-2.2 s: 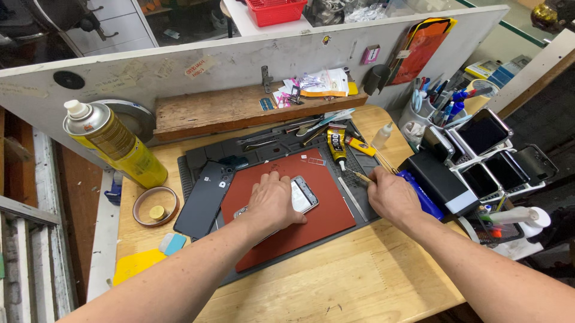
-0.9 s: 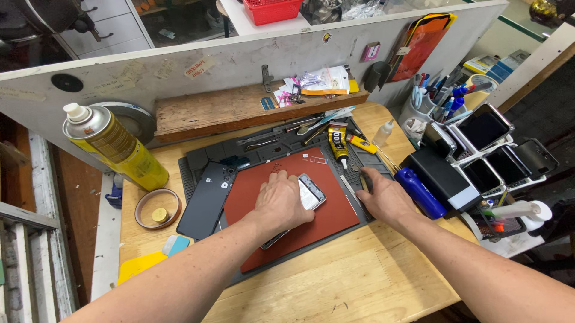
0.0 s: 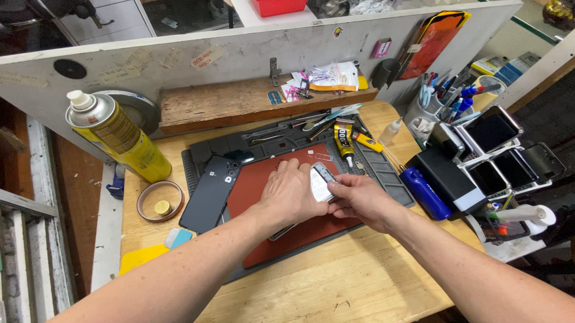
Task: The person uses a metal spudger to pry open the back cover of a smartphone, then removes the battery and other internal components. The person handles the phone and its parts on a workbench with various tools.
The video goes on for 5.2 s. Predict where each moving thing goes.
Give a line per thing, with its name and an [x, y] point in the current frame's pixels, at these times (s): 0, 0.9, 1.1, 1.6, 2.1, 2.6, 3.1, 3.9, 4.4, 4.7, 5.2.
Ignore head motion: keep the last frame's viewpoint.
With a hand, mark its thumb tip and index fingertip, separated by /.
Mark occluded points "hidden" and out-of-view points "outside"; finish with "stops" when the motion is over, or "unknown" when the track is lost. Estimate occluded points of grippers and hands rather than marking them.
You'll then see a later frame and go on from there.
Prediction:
smartphone body: [304, 196] [158, 197] [106, 179] outside outside hidden hidden hidden hidden outside hidden
silver phone frame: [304, 196] [158, 197] [106, 179] [0, 197] outside hidden hidden hidden hidden outside hidden
left hand: [328, 211]/[305, 178] [157, 168]/[186, 181] [112, 148]/[159, 162] outside/[90, 185] outside unknown
right hand: [329, 184]/[324, 189] [133, 203]/[155, 178] [39, 216]/[81, 177] outside outside/[226, 308] outside/[371, 309] unknown

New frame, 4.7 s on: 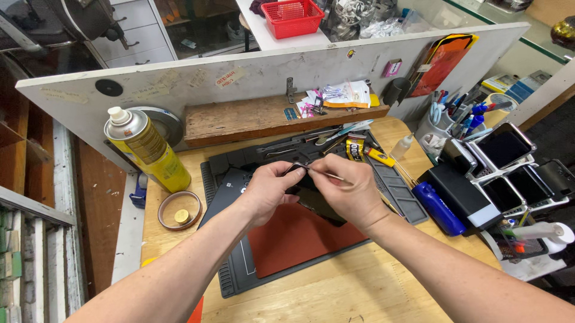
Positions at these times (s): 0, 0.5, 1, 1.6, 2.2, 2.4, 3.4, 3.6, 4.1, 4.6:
smartphone body: [316, 196] [331, 184] [342, 166] [297, 181] [283, 185] [285, 185] [287, 188] [298, 181] [296, 199] [299, 199]
flat metal spudger: [325, 174] [347, 135] [380, 124] [307, 150] [347, 162] [361, 144] [318, 176] [340, 156] [348, 176] [341, 178]
silver phone frame: [316, 194] [331, 182] [342, 164] [297, 179] [285, 183] [287, 184] [287, 186] [298, 179] [300, 189] [299, 189]
left hand: [301, 169]/[304, 173] [318, 161]/[318, 163] [342, 145]/[339, 147] [296, 159]/[294, 158] [305, 164]/[299, 160] [305, 170]/[299, 168] [310, 175]/[302, 173] [312, 179]/[298, 175] [293, 201]/[286, 189] [299, 197]/[291, 192]
right hand: [314, 175]/[314, 171] [329, 149]/[336, 148] [359, 127]/[360, 130] [293, 153]/[297, 151] [323, 166]/[326, 168] [342, 142]/[343, 147] [303, 166]/[306, 162] [318, 157]/[323, 163] [324, 183]/[326, 184] [322, 186]/[324, 186]

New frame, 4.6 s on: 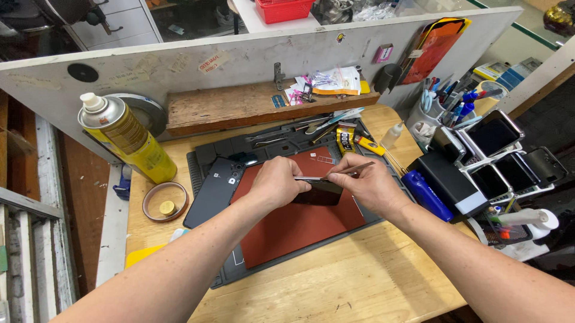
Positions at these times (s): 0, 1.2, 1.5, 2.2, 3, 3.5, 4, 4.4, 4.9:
smartphone body: [307, 190] [309, 184] [303, 184] [286, 180] [283, 169] [291, 175] [305, 159] [305, 164] [310, 168]
flat metal spudger: [350, 170] [338, 163] [304, 151] [285, 154] [268, 152] [289, 144] [343, 111] [342, 117] [331, 149]
silver phone frame: [307, 180] [305, 174] [299, 177] [282, 175] hidden hidden [305, 156] [305, 161] [310, 165]
left hand: [308, 189]/[299, 183] [293, 180]/[290, 174] [284, 177]/[283, 172] [279, 174]/[281, 172] [278, 174]/[281, 172] [287, 167]/[290, 168] [296, 138]/[296, 138] [309, 143]/[303, 143] [320, 145]/[314, 143]
right hand: [331, 177]/[333, 177] [323, 172]/[329, 167] [288, 162]/[292, 165] [273, 161]/[277, 162] [268, 162]/[274, 160] [283, 156]/[288, 152] [325, 118]/[327, 122] [322, 125]/[325, 128] [316, 145]/[317, 139]

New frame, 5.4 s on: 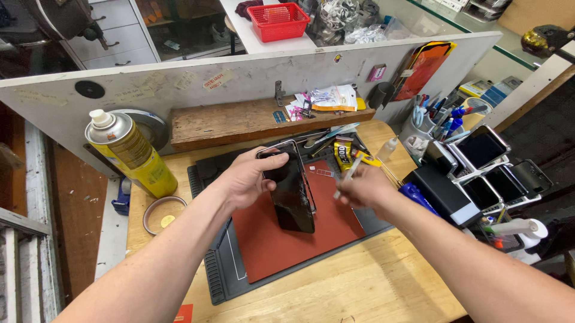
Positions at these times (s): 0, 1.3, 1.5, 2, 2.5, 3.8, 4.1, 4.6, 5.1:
smartphone body: [290, 190] [291, 217] [293, 219] [300, 217] [295, 222] [300, 219] stops
flat metal spudger: [349, 177] [352, 182] [352, 183] [353, 182] hidden hidden hidden [357, 181] [367, 196]
silver phone frame: [295, 182] [291, 217] [293, 219] [300, 217] [293, 197] [289, 193] [294, 194] [297, 195] [294, 191]
black motherboard cover: hidden [307, 197] [311, 202] [314, 206] [313, 206] [319, 203] stops
left hand: [285, 156]/[283, 153] [291, 214]/[293, 209] [295, 214]/[297, 204] [312, 251]/[300, 192] [295, 212]/[282, 186] [285, 192]/[288, 196] [288, 197]/[291, 199] [292, 203]/[290, 198] [289, 197]/[294, 203]
right hand: [337, 182]/[340, 183] [333, 194]/[331, 182] [326, 204]/[322, 198] [329, 209]/[328, 202] [332, 200]/[327, 194] [337, 199]/[340, 191] [352, 197]/[348, 200] [346, 192]/[339, 200] [349, 202]/[338, 206]

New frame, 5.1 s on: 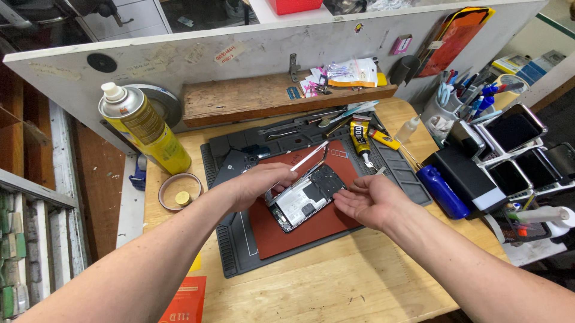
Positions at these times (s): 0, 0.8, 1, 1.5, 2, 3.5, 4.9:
flat metal spudger: [376, 176] [374, 179] [377, 181] [381, 177] [368, 187] [379, 172] [363, 181]
silver phone frame: [300, 169] [305, 171] [305, 171] [295, 172] [294, 165] [297, 157] [251, 141]
black motherboard cover: [325, 181] [325, 181] [325, 181] [328, 180] [360, 146] [315, 125] [315, 125]
left hand: [295, 174]/[300, 181] [302, 181]/[296, 170] [302, 181]/[295, 170] [296, 172]/[296, 180] [287, 171]/[286, 181] [293, 161]/[294, 172] [233, 128]/[233, 129]
right hand: [356, 181]/[345, 186] [354, 178]/[344, 189] [352, 179]/[345, 187] [342, 181]/[342, 179] [366, 145]/[370, 141] [319, 165]/[315, 160] [360, 173]/[355, 170]

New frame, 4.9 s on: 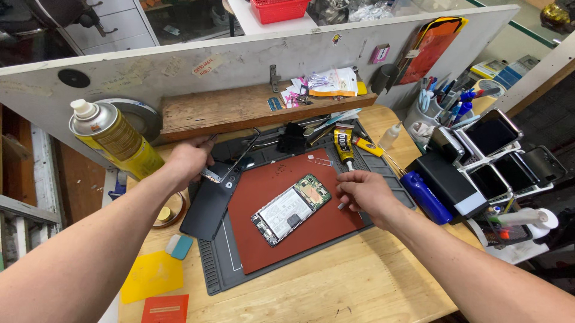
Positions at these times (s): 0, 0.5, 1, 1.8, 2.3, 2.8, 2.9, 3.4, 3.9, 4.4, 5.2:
smartphone body: [291, 210] [291, 210] [292, 202] [299, 187] [295, 192] [292, 188] [292, 189] [295, 188] [295, 189] [293, 187] [290, 187]
flat metal spudger: [346, 193] [346, 203] [351, 172] [353, 170] [350, 188] [347, 205] stops
left hand: [213, 143]/[214, 143] [223, 167]/[216, 156] [295, 230]/[269, 205] [285, 194]/[289, 195] [286, 199]/[296, 197] [283, 194]/[296, 194] [283, 194]/[296, 194] [284, 194]/[297, 193] [285, 196]/[298, 195] [283, 194]/[296, 195] [288, 198]/[296, 195]
right hand: [342, 185]/[337, 181] [345, 188]/[342, 190] [335, 194]/[337, 195] [313, 183]/[304, 176] [319, 185]/[310, 180] [316, 177]/[309, 174] [315, 177]/[308, 173] [318, 175]/[310, 172] [318, 173]/[310, 173] [315, 189]/[307, 171] [318, 187]/[304, 170]

